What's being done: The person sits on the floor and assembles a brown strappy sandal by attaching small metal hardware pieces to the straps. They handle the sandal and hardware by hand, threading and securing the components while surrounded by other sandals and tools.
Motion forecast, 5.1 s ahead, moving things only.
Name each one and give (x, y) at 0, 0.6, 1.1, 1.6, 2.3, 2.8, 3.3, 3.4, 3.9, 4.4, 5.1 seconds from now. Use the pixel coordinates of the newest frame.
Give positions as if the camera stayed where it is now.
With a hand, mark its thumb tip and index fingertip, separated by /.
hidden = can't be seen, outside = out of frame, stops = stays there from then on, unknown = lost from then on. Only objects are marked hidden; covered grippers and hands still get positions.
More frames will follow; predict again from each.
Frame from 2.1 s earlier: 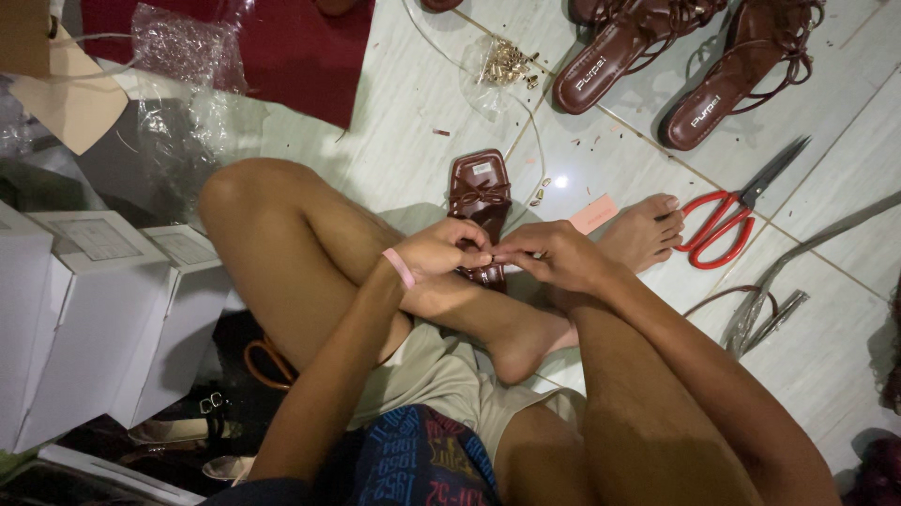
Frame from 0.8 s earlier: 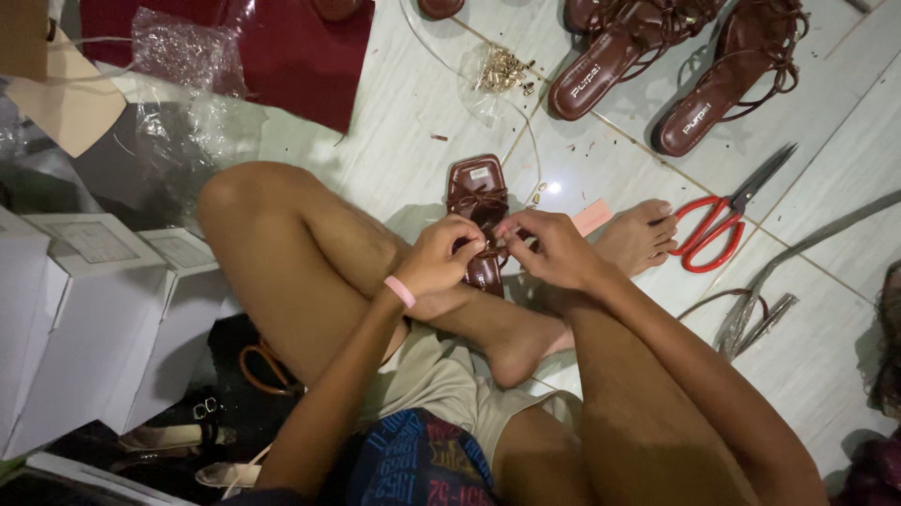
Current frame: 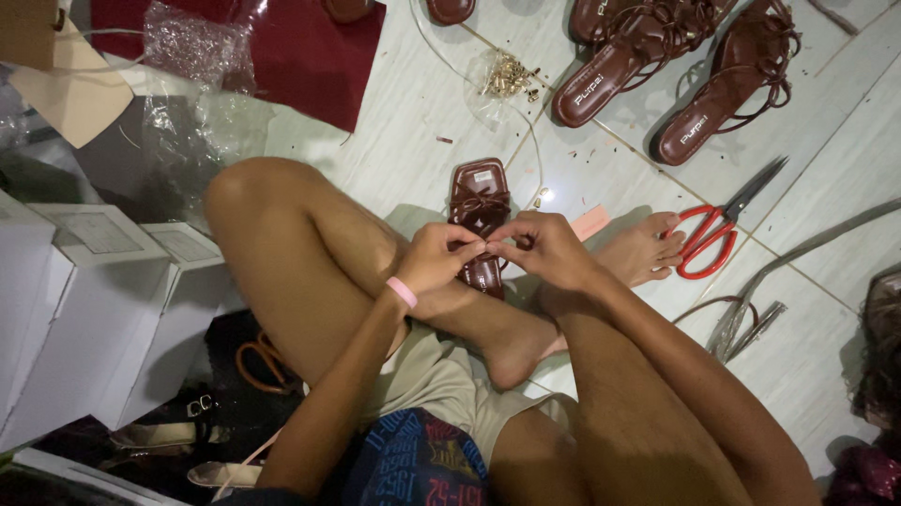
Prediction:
left hand: (482, 245)/(479, 243) (485, 256)/(486, 250) (485, 254)/(484, 248) (489, 263)/(490, 259) (486, 262)/(488, 254) (487, 259)/(489, 256) (486, 258)/(492, 251) (486, 258)/(491, 251) (485, 258)/(490, 252) (484, 262)/(487, 255) (483, 262)/(484, 259)
right hand: (493, 251)/(493, 240) (494, 253)/(495, 245) (497, 254)/(495, 243) (503, 258)/(497, 250) (510, 256)/(502, 250) (505, 251)/(498, 245) (514, 260)/(501, 219) (529, 256)/(508, 207) (517, 248)/(509, 244) (506, 253)/(497, 221) (507, 261)/(496, 230)

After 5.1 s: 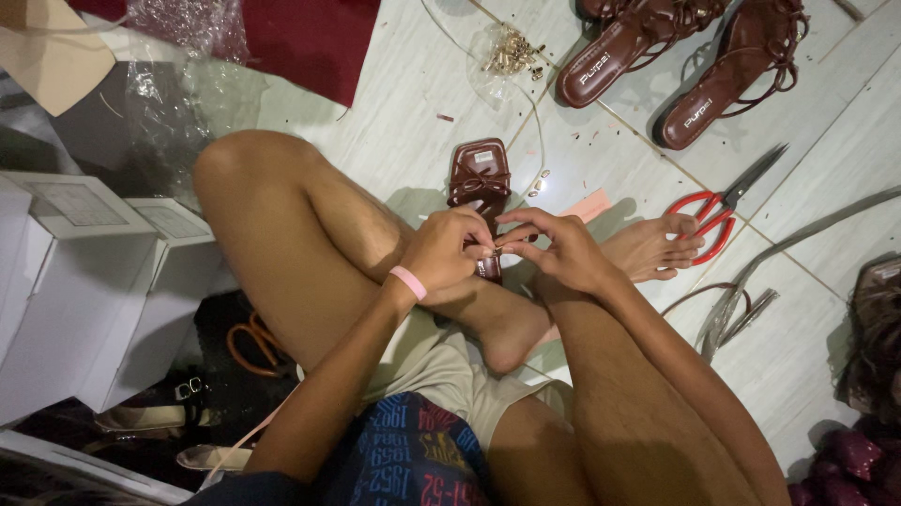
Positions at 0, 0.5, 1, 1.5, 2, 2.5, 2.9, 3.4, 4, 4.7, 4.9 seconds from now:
right hand: (510, 249)/(500, 217) (523, 250)/(509, 242) (507, 250)/(505, 241) (505, 243)/(500, 234) (507, 242)/(498, 239) (508, 246)/(498, 241) (508, 248)/(498, 244) (507, 247)/(499, 240) stops

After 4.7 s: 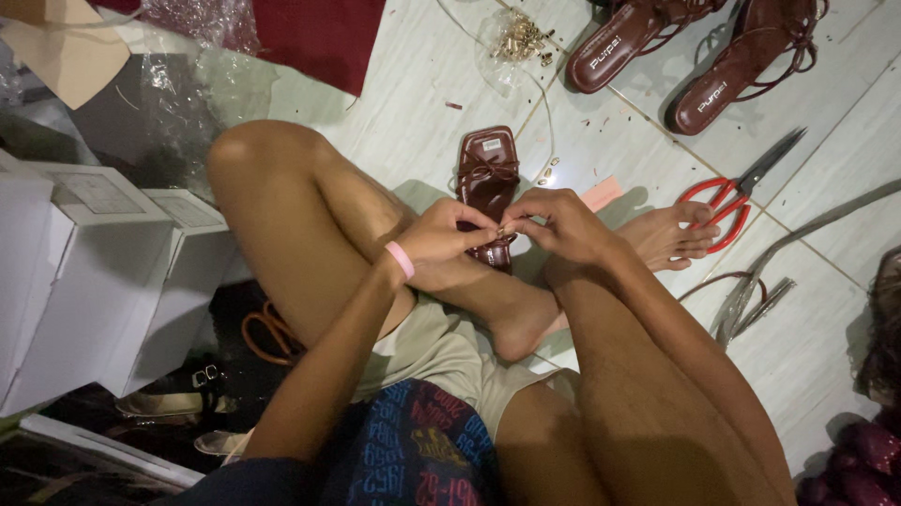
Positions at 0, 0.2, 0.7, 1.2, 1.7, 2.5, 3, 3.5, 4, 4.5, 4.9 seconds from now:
left hand: (495, 235)/(498, 231) (492, 236)/(498, 231) (491, 245)/(492, 240) (492, 246)/(494, 241) (491, 246)/(494, 241) (489, 249)/(491, 245) (492, 255)/(492, 251) (488, 254)/(494, 251) (489, 250)/(489, 244) stops
right hand: (514, 229)/(508, 220) (515, 229)/(509, 220) (519, 237)/(506, 231) (513, 237)/(506, 229) (512, 237)/(506, 228) (513, 241)/(504, 235) (520, 254)/(507, 245) (515, 249)/(505, 239) (511, 244)/(502, 233) stops

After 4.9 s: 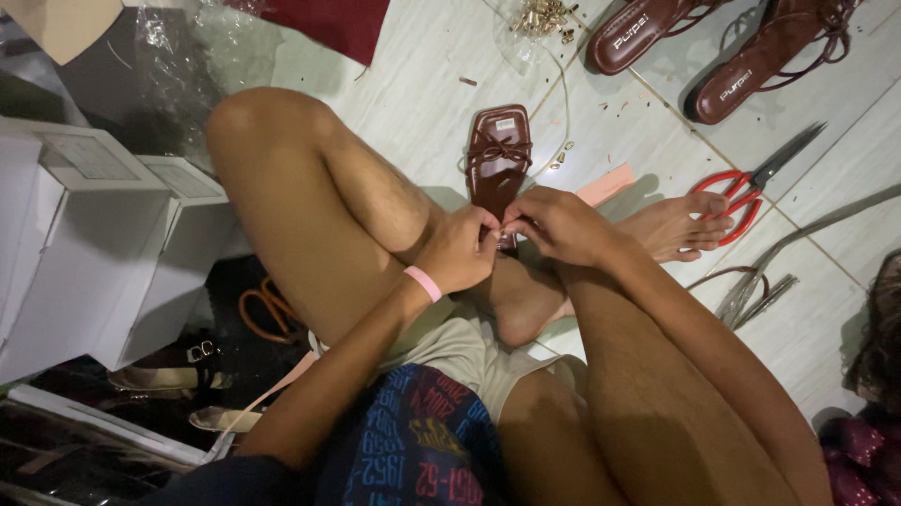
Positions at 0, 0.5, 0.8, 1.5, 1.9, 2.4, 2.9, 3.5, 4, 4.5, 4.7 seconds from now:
small gold buckle: (501, 231) (500, 232) (500, 231) hidden hidden hidden (508, 207) (509, 216) stops
left hand: (495, 233)/(492, 229) (493, 243)/(493, 230) (493, 243)/(494, 230) (492, 247)/(489, 230) (490, 241)/(488, 231) (490, 244)/(491, 213) (495, 243)/(494, 209) (491, 239)/(498, 212) stops
right hand: (514, 230)/(509, 220) (517, 231)/(509, 221) (517, 228)/(510, 220) (515, 233)/(505, 222) (523, 235)/(506, 221) (512, 216)/(507, 203) (518, 207)/(511, 197) (517, 211)/(518, 211) (523, 212)/(520, 212) (533, 222)/(514, 205) (532, 221)/(516, 209)

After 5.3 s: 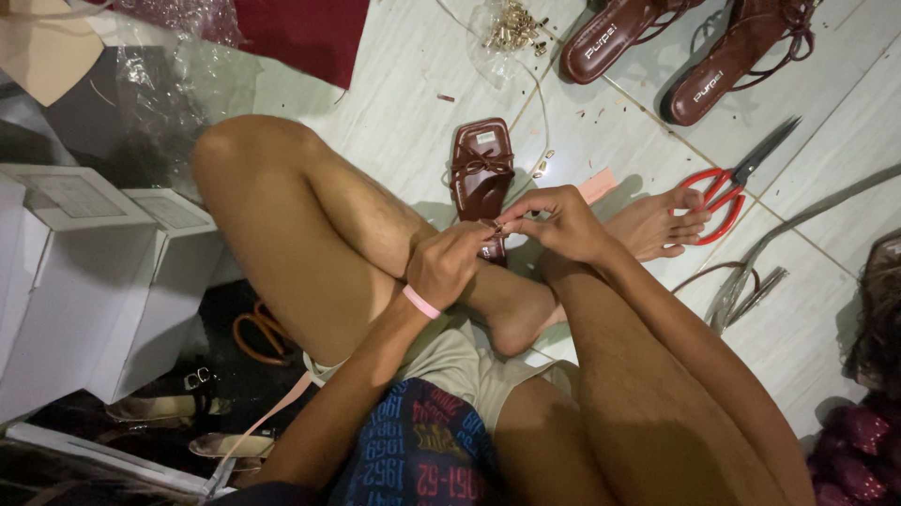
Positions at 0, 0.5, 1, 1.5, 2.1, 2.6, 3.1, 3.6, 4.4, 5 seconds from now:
small gold buckle: (549, 153) (549, 153) (549, 153) (549, 153) (555, 160) (551, 181) (547, 204) (542, 229) hidden hidden
left hand: (472, 242)/(484, 227) (471, 239)/(486, 228) (481, 236)/(481, 213) (468, 216)/(471, 203) (462, 200)/(470, 189) (474, 205)/(473, 186) (484, 186)/(486, 171) (529, 233)/(537, 228) (425, 138)/(426, 123) (447, 133)/(449, 121)
right hand: (508, 226)/(503, 219) (509, 228)/(504, 220) (512, 216)/(500, 201) (564, 160)/(572, 142) (559, 167)/(560, 155) (631, 134)/(633, 123) (606, 160)/(617, 131) (538, 232)/(531, 173) (657, 139)/(658, 136) (543, 137)/(547, 125)

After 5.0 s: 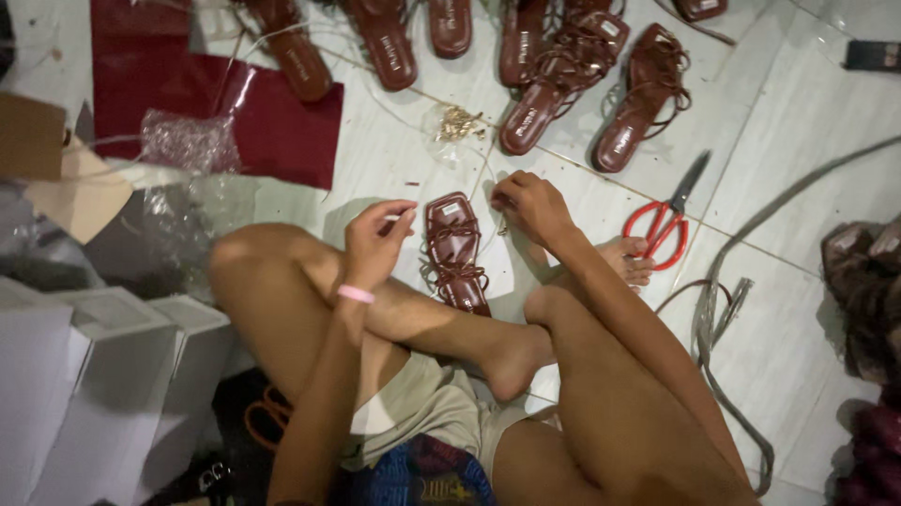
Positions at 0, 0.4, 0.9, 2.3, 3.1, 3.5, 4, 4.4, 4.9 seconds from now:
small gold buckle: hidden hidden hidden (439, 260) (454, 270) stops
left hand: (414, 214)/(414, 205) (415, 214)/(418, 206) (440, 246)/(446, 234) (436, 257)/(437, 254) (447, 265)/(447, 266) (446, 268)/(448, 272) (443, 265)/(444, 263) (446, 270)/(446, 269) (447, 272)/(448, 268)
right hand: (498, 204)/(499, 194) (511, 212)/(516, 204) (504, 266)/(508, 258) (447, 284)/(452, 272) (458, 274)/(463, 271) (455, 277)/(459, 270) (455, 278)/(460, 273) (454, 279)/(458, 274) (457, 282)/(455, 279)

